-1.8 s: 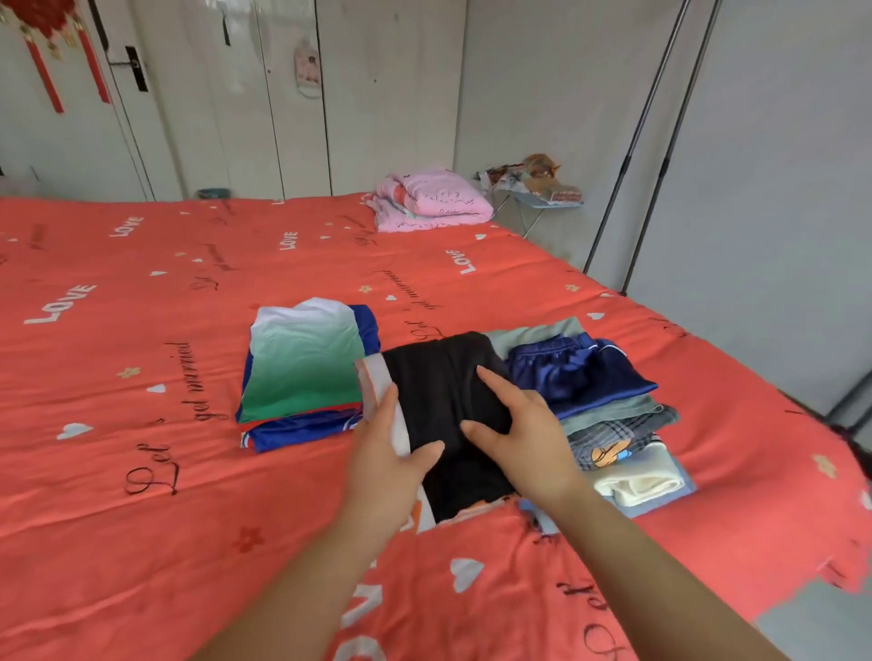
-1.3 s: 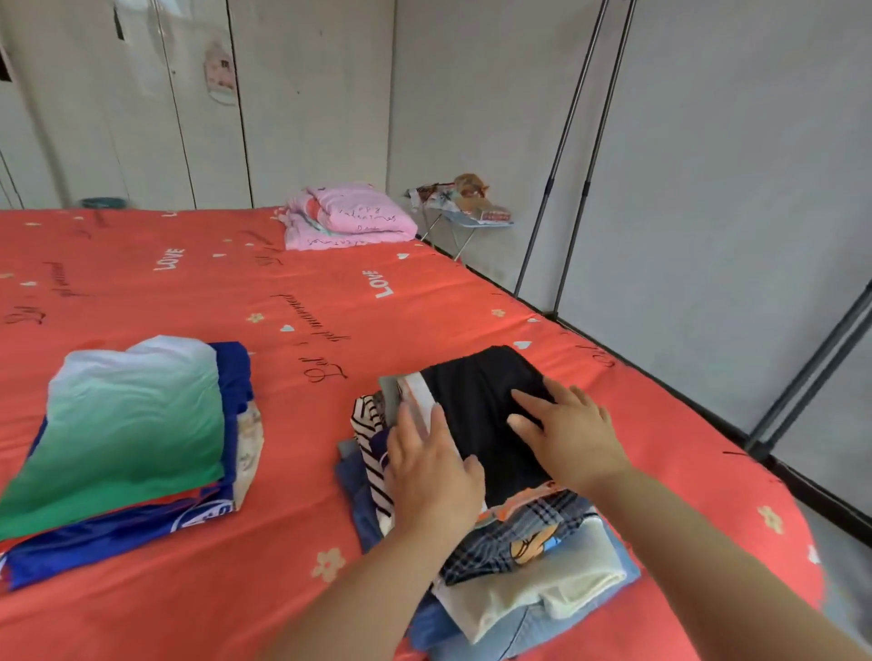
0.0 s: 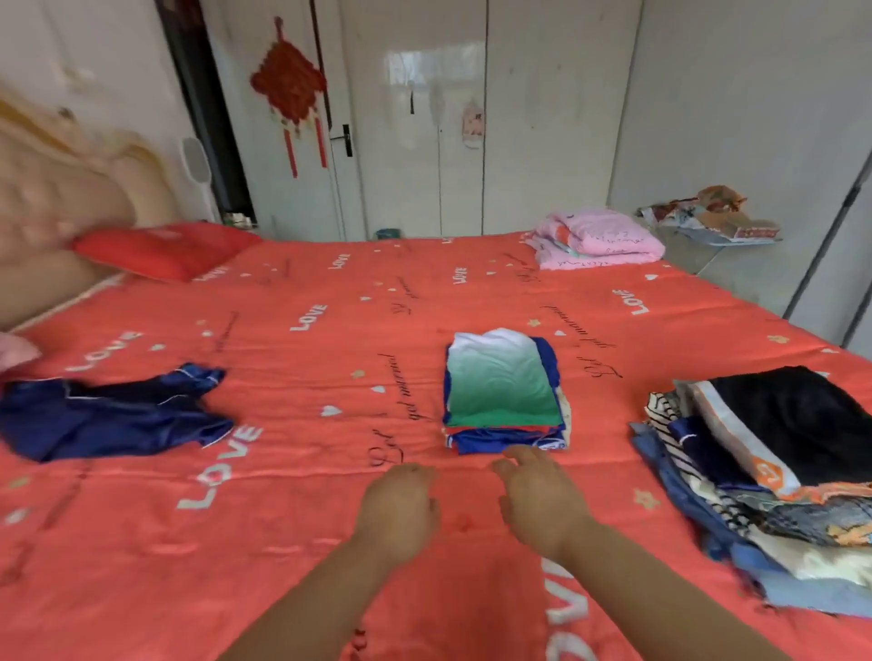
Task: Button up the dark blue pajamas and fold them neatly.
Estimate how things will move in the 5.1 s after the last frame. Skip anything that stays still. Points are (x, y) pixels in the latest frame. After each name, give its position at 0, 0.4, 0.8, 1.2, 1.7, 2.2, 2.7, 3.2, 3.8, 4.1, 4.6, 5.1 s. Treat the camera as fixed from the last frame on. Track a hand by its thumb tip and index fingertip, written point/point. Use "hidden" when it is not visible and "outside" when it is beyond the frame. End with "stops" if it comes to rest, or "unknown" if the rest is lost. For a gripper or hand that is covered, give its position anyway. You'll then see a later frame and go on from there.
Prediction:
dark blue satin pajama shirt: (112, 416) (112, 416) (112, 416) (119, 428) (158, 469) (331, 561) (346, 592) (340, 543) outside outside outside (137, 625)
left hand: (433, 491)/(439, 465) (118, 541)/(138, 501) (72, 508)/(62, 486) (119, 506)/(112, 506) (145, 519)/(125, 485) (290, 583)/(297, 544) (314, 530)/(303, 521) (280, 419)/(296, 425) (294, 383)/(298, 406) (305, 595)/(306, 578) (287, 528)/(315, 517) (237, 394)/(261, 359)
right hand: (504, 492)/(488, 457) (217, 514)/(199, 493) (147, 477)/(140, 461) (171, 453)/(156, 431) (232, 510)/(209, 518) outside (411, 557)/(408, 554) (484, 437)/(466, 439) (353, 567)/(368, 500) outside/(404, 618) (384, 484)/(362, 447) (298, 405)/(307, 406)

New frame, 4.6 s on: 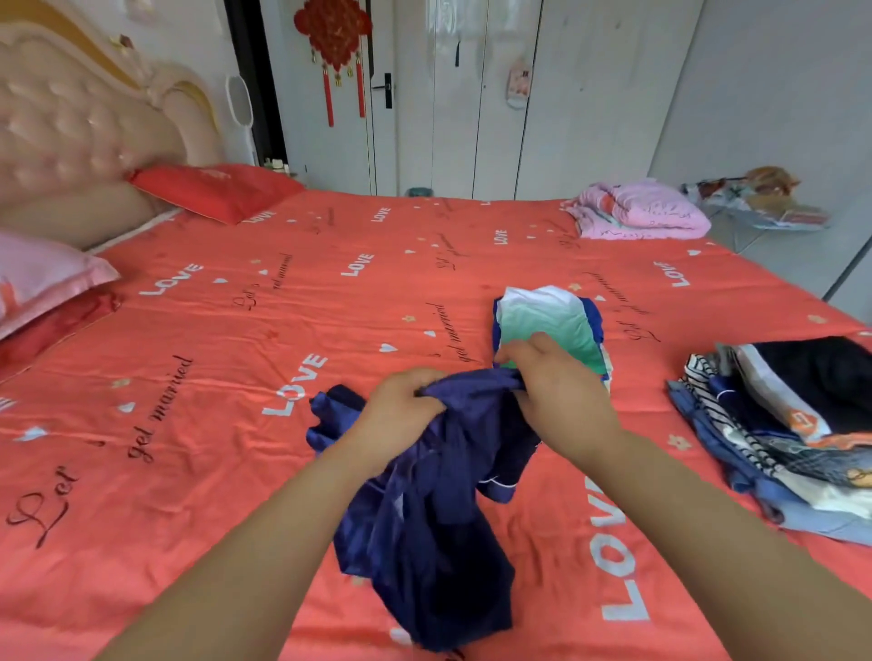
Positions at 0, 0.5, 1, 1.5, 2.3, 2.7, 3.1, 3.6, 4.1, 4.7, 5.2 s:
dark blue satin pajama shirt: (429, 497) (426, 409) (593, 340) (583, 421) (644, 418) (688, 404) hidden (550, 429) (502, 428) (502, 503) (517, 525)
left hand: (433, 405)/(459, 397) (444, 280)/(461, 255) (480, 422)/(475, 414) (498, 270)/(485, 274) (570, 261)/(570, 248) (571, 64)/(586, 54) unknown
right hand: (517, 378)/(497, 349) (478, 298)/(486, 299) (595, 24)/(602, 28) (649, 190)/(654, 212) (637, 233)/(629, 214) (718, 133)/(720, 125) unknown

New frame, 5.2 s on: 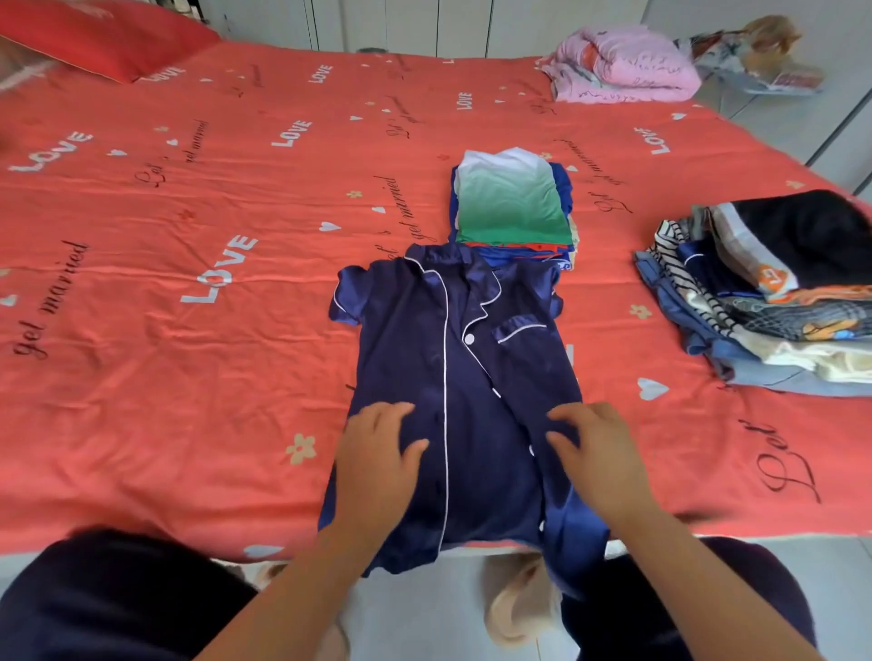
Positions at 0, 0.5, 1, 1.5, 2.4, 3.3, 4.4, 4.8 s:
left hand: (424, 437)/(407, 408) (453, 466)/(449, 455) (451, 502)/(446, 490) (483, 509)/(448, 498) (442, 502)/(424, 516) (477, 528)/(485, 529) (479, 504)/(476, 510) (473, 525)/(468, 549)
right hand: (553, 440)/(551, 417) (543, 464)/(530, 444) (506, 524)/(512, 508) (496, 526)/(494, 530) (504, 526)/(495, 519) (481, 527)/(479, 529) (484, 526)/(482, 529) (488, 515)/(484, 516)

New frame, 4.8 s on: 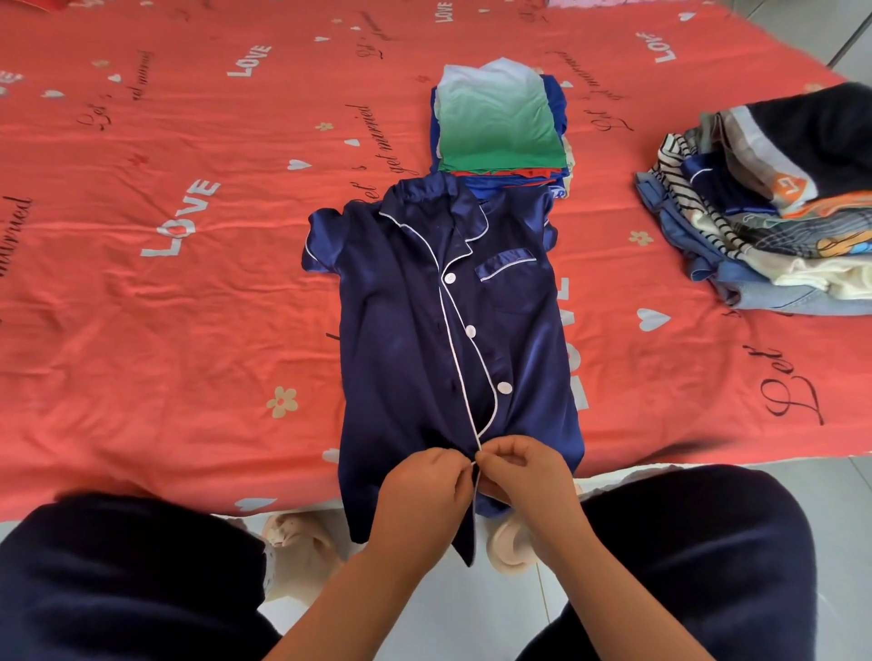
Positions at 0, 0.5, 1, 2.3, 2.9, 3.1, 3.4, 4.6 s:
left hand: (464, 465)/(460, 488) (466, 448)/(470, 457) (472, 466)/(467, 482) (462, 376)/(468, 375) (464, 376)/(471, 378) (469, 372)/(468, 377) (469, 378)/(474, 381) (446, 317)/(452, 313)
right hand: (480, 454)/(475, 455) (485, 463)/(482, 441) (480, 471)/(478, 455) (473, 376)/(471, 376) (471, 373)/(464, 372) (478, 373)/(468, 370) (478, 386)/(470, 370) (462, 316)/(461, 313)

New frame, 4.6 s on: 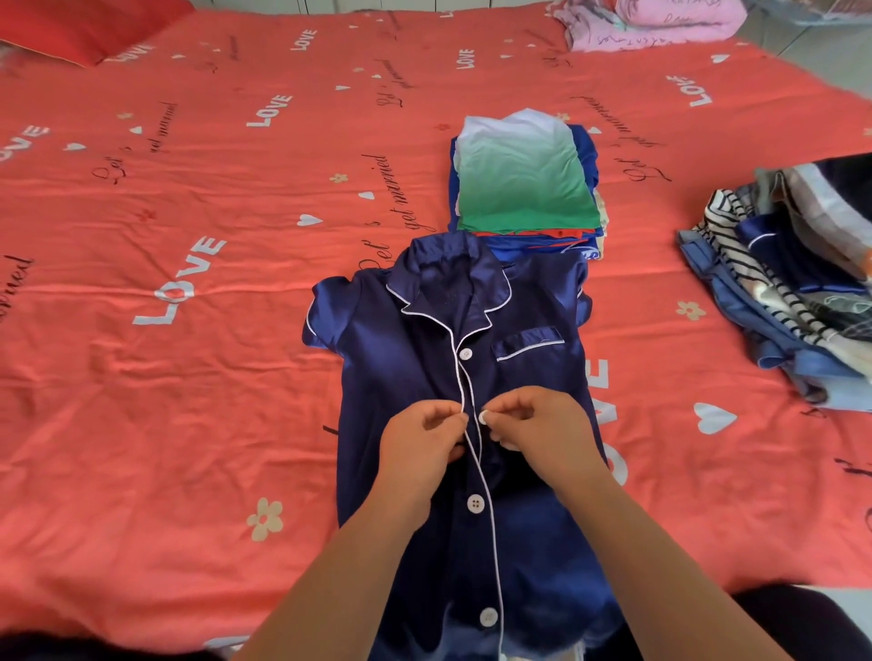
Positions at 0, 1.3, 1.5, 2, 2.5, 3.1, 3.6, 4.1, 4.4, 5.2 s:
dark blue satin pajama shirt: (470, 436) (466, 434) (469, 434) (471, 433) (468, 428) stops
left hand: (464, 415)/(471, 411) (463, 416)/(472, 411) (469, 415)/(474, 414) (469, 414)/(470, 421) (446, 359)/(438, 378) (441, 344)/(432, 356) (437, 345)/(451, 336) (448, 355)/(445, 341) (450, 362)/(445, 350) (448, 359)/(453, 355)
right hand: (482, 414)/(482, 413) (473, 416)/(467, 414) (476, 416)/(468, 412) (480, 426)/(466, 419) (492, 369)/(482, 360) (453, 345)/(458, 351) (455, 348)/(454, 349) (448, 345)/(452, 357) (459, 354)/(457, 360) (460, 360)/(465, 346)

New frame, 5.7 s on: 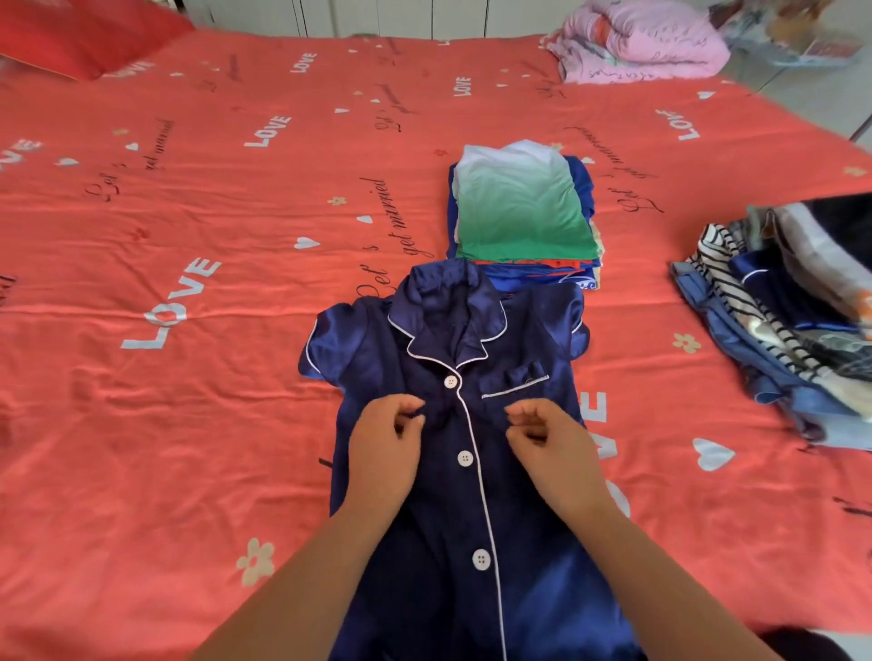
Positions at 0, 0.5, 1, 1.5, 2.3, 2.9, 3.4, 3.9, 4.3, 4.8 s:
dark blue satin pajama shirt: (466, 458) (471, 489) (465, 536) (470, 551) (470, 535) (485, 448) (471, 458) (483, 468) (460, 482) (442, 486)
left hand: (416, 417)/(420, 403) (359, 463)/(357, 460) (329, 582)/(322, 570) (262, 637)/(219, 568) (473, 452)/(476, 434) (567, 341)/(573, 286) (575, 377)/(571, 333) (497, 377)/(494, 348) (310, 386)/(267, 355) (270, 358)/(267, 350)
right hand: (511, 431)/(504, 412) (576, 489)/(571, 497) (597, 572)/(595, 564) (670, 615)/(699, 617) (638, 433)/(628, 401) (605, 327)/(628, 329) (637, 359)/(656, 361) (626, 343)/(622, 325) (543, 417)/(535, 397) (521, 438)/(528, 402)

